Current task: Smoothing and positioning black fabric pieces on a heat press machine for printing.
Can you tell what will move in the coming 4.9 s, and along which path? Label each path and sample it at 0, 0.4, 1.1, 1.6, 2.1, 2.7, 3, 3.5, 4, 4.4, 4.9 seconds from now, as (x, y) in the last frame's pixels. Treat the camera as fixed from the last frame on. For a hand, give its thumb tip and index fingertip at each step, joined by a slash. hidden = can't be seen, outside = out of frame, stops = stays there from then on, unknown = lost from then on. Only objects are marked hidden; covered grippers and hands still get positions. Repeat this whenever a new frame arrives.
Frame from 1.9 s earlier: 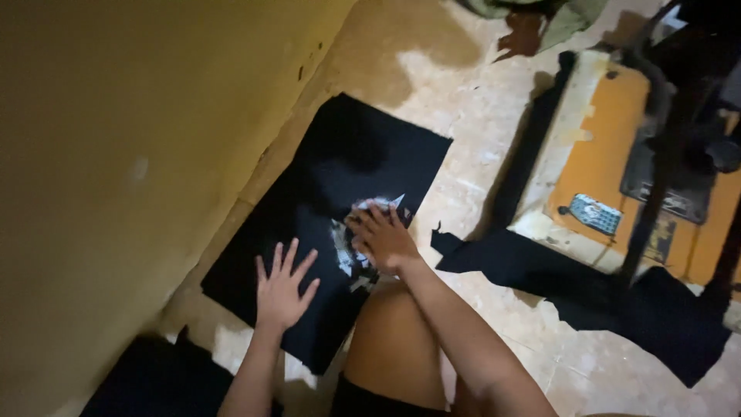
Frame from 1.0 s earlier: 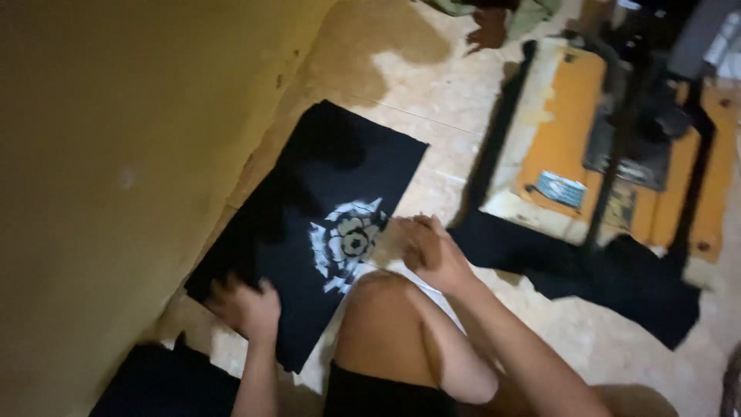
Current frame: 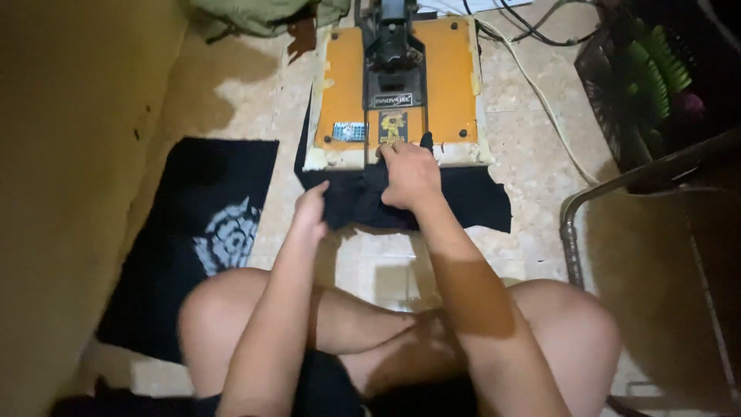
orange heat press lid with black handle: (396, 93) (398, 95) (397, 102) (399, 102) (402, 96) (384, 66) (398, 77) outside outside outside outside
plain black fabric piece: (405, 203) (405, 203) (405, 203) (405, 203) (405, 203) (405, 203) (405, 203) (405, 203) (405, 203) (405, 203) (395, 127)
left hand: (335, 176)/(330, 186) (353, 180)/(350, 183) (372, 124)/(381, 156) (380, 140)/(381, 156) (375, 128)/(378, 154) (369, 54)/(367, 78) outside outside outside outside (347, 190)/(351, 158)
right hand: (393, 190)/(384, 162) (393, 191)/(390, 166) (376, 188)/(389, 187) (372, 188)/(390, 173) (372, 189)/(392, 171) (345, 125)/(379, 107) outside outside outside outside (399, 176)/(411, 151)

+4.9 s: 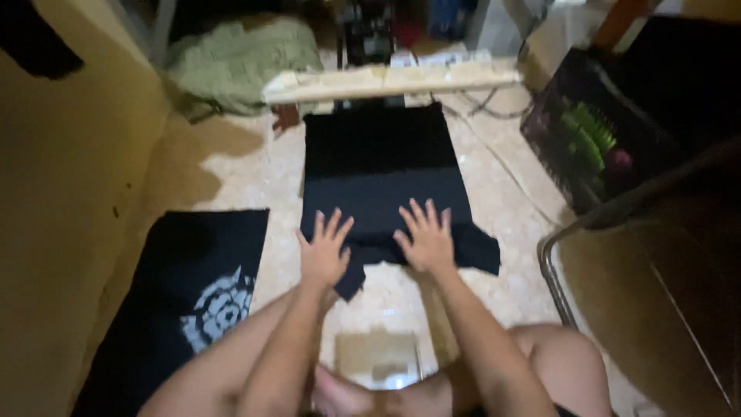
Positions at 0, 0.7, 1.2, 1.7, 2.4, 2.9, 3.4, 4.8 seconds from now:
plain black fabric piece: (386, 188) (394, 187) (387, 192) (382, 187) (384, 205) (381, 224) (387, 236) (384, 271)
left hand: (347, 249)/(348, 218) (355, 229)/(345, 207) (365, 252)/(359, 222) (354, 271)/(352, 260) (335, 258)/(336, 252) (322, 299)/(346, 282) (321, 359)/(344, 332) (369, 335)/(357, 310)
right hand: (396, 231)/(404, 208) (412, 216)/(422, 194) (397, 224)/(400, 203) (400, 268)/(402, 247) (456, 270)/(447, 249) (474, 295)/(454, 263) (461, 345)/(449, 301) (415, 318)/(442, 299)

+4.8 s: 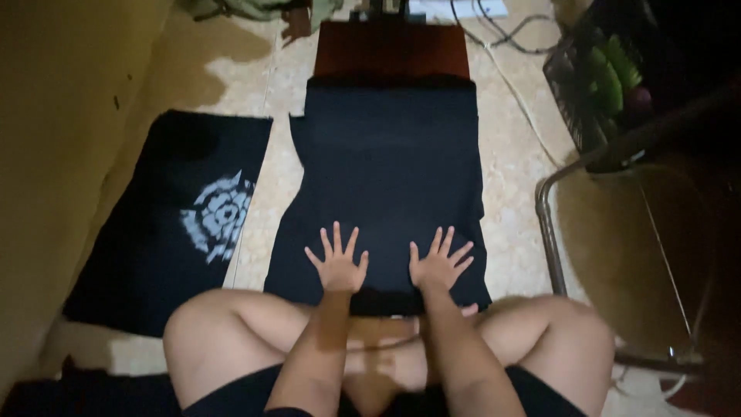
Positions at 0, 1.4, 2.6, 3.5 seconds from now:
plain black fabric piece: (388, 197) (393, 219) (393, 239) (389, 241)
left hand: (366, 254)/(357, 231) (361, 227)/(345, 202) (356, 229)/(348, 209) (384, 237)/(380, 211)
right hand: (412, 245)/(440, 232) (422, 216)/(449, 202) (436, 224)/(457, 210) (393, 232)/(408, 212)

